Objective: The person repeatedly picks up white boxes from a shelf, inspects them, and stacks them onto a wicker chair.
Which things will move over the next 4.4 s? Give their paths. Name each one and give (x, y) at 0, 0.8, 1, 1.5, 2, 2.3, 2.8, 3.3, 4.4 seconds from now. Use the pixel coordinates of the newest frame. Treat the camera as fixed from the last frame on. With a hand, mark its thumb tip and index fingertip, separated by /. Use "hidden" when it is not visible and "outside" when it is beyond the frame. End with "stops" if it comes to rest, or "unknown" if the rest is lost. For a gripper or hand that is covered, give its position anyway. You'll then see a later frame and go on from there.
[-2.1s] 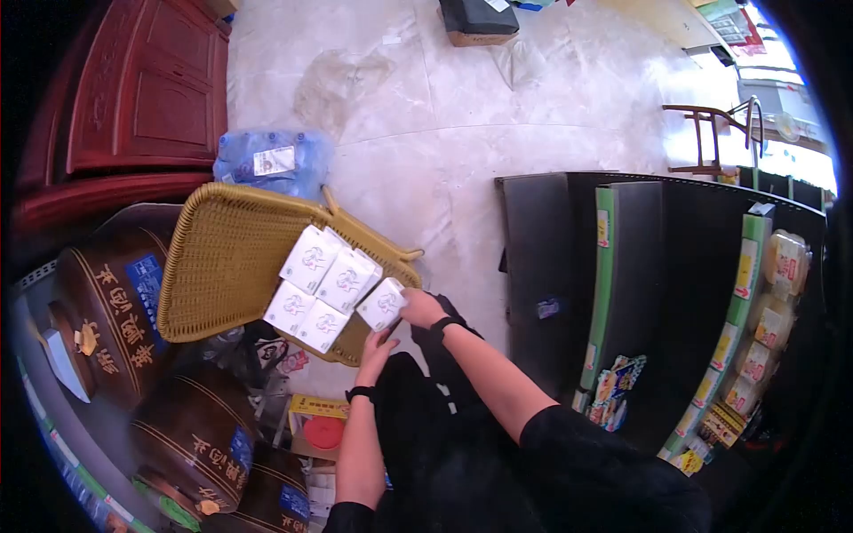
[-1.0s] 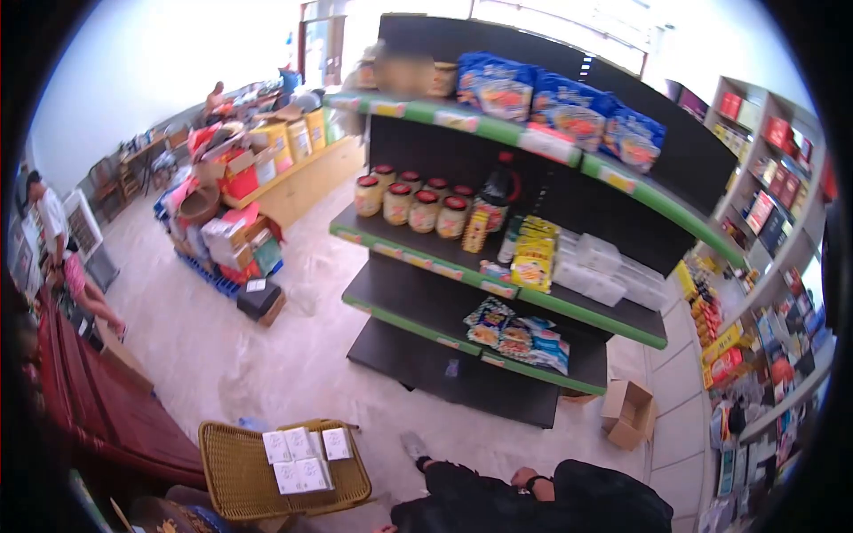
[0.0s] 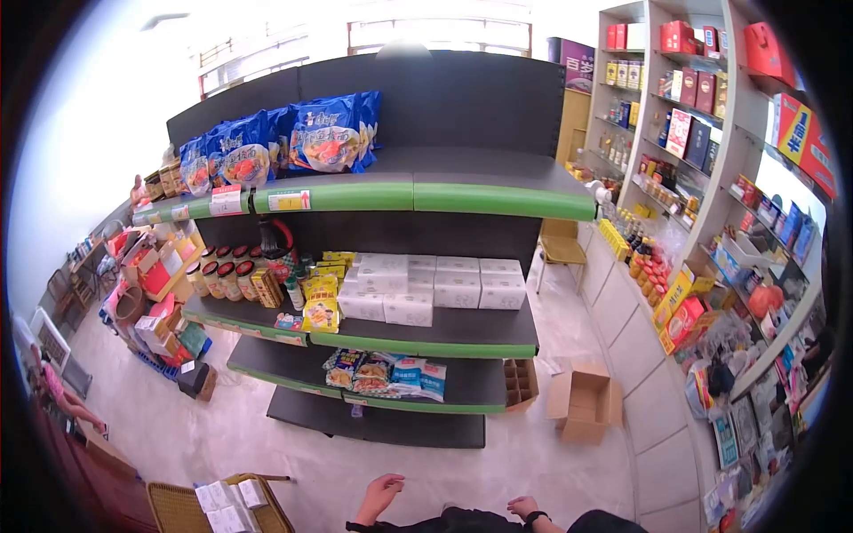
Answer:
white tissue box: (408, 308) (408, 308) (408, 308) (411, 304) (440, 319) (454, 377) (415, 466) (311, 495) (225, 489)
left hand: (401, 486)/(402, 480) (390, 329)/(385, 310) (387, 313)/(383, 291) (392, 308)/(378, 281) (409, 326)/(395, 299) (427, 390)/(402, 364) (400, 485)/(377, 473) (287, 522)/(272, 505) (216, 494)/(212, 495)
right hand: (506, 505)/(505, 503) (479, 375)/(472, 368) (450, 335)/(446, 323) (422, 321)/(431, 297) (454, 336)/(464, 312) (472, 390)/(475, 365) (435, 466)/(425, 445) (322, 496)/(311, 476) (211, 477)/(212, 474)

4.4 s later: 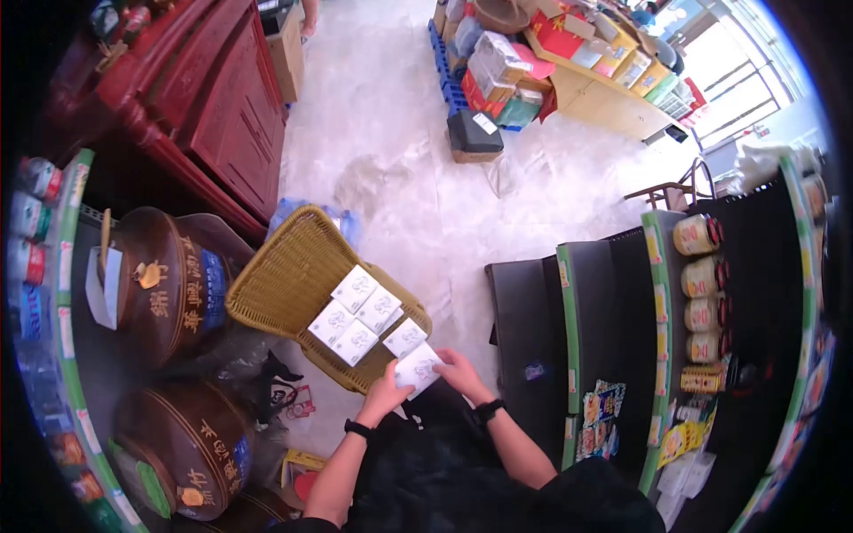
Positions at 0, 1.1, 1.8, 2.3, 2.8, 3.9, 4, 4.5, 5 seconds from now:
white tissue box: (417, 369) (401, 338) stops
left hand: (414, 389)/(396, 362) (398, 339)/(394, 342) (366, 417)/(363, 411) (364, 468)/(364, 465) (425, 439)/(415, 432) (451, 350)/(437, 353) (456, 351)/(447, 353) (535, 370)/(531, 367) (685, 490)/(696, 481)
right hand: (434, 369)/(433, 354) (411, 336)/(412, 326) (460, 384)/(463, 378) (476, 495)/(475, 493) (518, 496)/(517, 491) (531, 482)/(525, 481) (531, 479)/(525, 477) (574, 473)/(576, 468) (676, 509)/(682, 506)

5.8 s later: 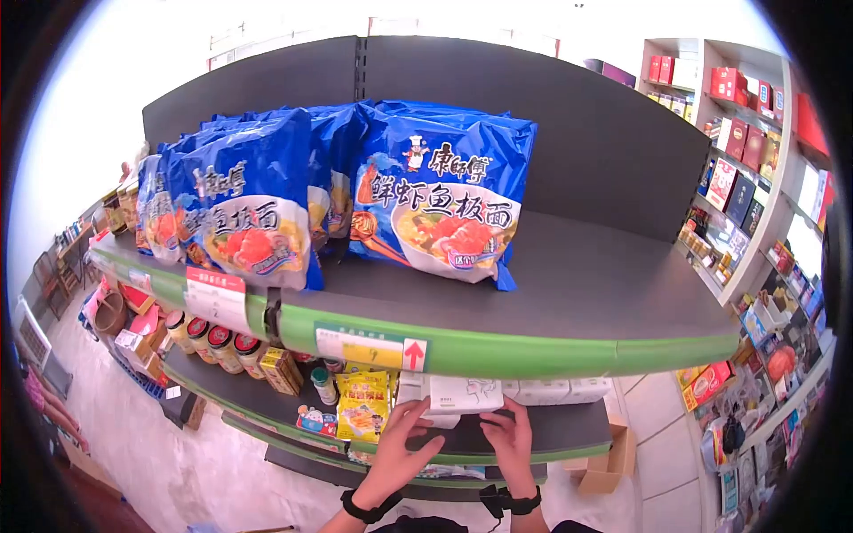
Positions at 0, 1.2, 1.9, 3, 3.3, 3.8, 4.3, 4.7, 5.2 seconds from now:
white tissue box: (465, 393) outside outside stops
left hand: (441, 442)/(429, 404) outside outside outside outside outside outside (430, 458)/(400, 423) (438, 435)/(410, 407)
right hand: (484, 429)/(502, 399) outside outside outside outside outside outside (472, 452)/(476, 433) (477, 449)/(477, 427)

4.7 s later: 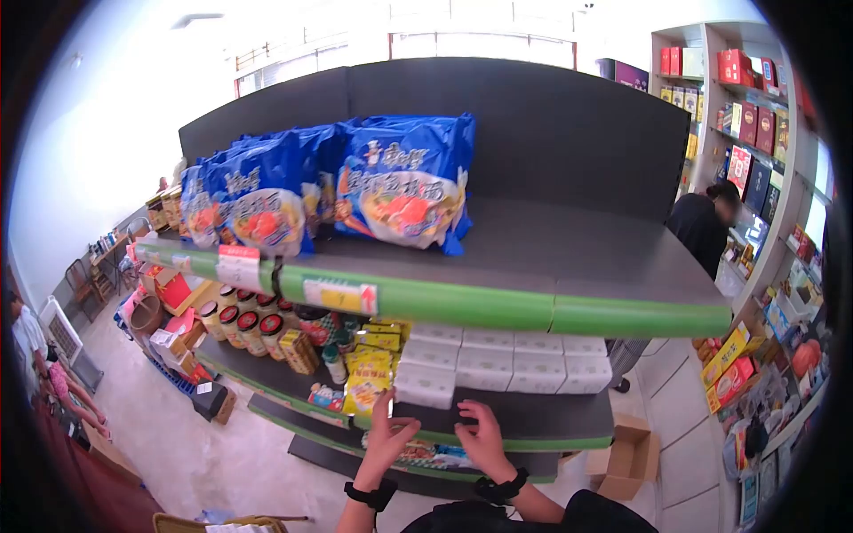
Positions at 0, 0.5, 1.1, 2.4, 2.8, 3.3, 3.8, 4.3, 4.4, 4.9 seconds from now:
white tissue box: (424, 385) (433, 386) (443, 448) outside outside outside stops
left hand: (416, 427)/(392, 393) (428, 409)/(404, 381) (420, 483)/(410, 458) outside outside outside outside outside outside outside
right hand: (457, 427)/(462, 408) (463, 424)/(464, 403) (483, 472)/(490, 445) outside outside outside outside outside/(236, 530) (240, 532)/(236, 527) (267, 530)/(273, 526)

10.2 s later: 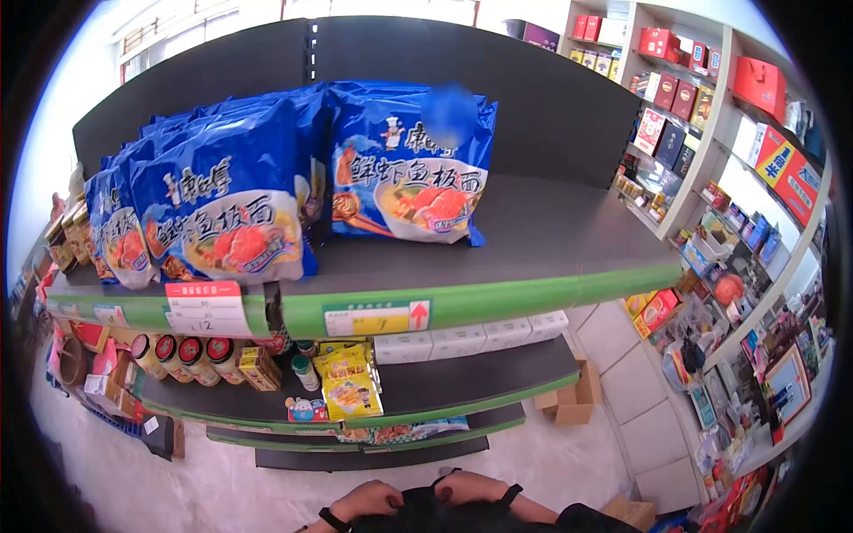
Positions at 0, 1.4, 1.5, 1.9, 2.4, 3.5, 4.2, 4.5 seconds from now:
white tissue box: (548, 325) hidden hidden hidden hidden (513, 474) outside outside
left hand: (395, 510)/(401, 504) (477, 469)/(472, 468) (482, 469)/(477, 468) (547, 402)/(544, 394) (565, 358)/(559, 330) (519, 522)/(510, 513) unknown
right hand: (450, 503)/(446, 499) (524, 443)/(519, 442) (527, 443)/(524, 442) (566, 384)/(560, 383) (567, 342)/(571, 322) (539, 479)/(514, 455) outside outside

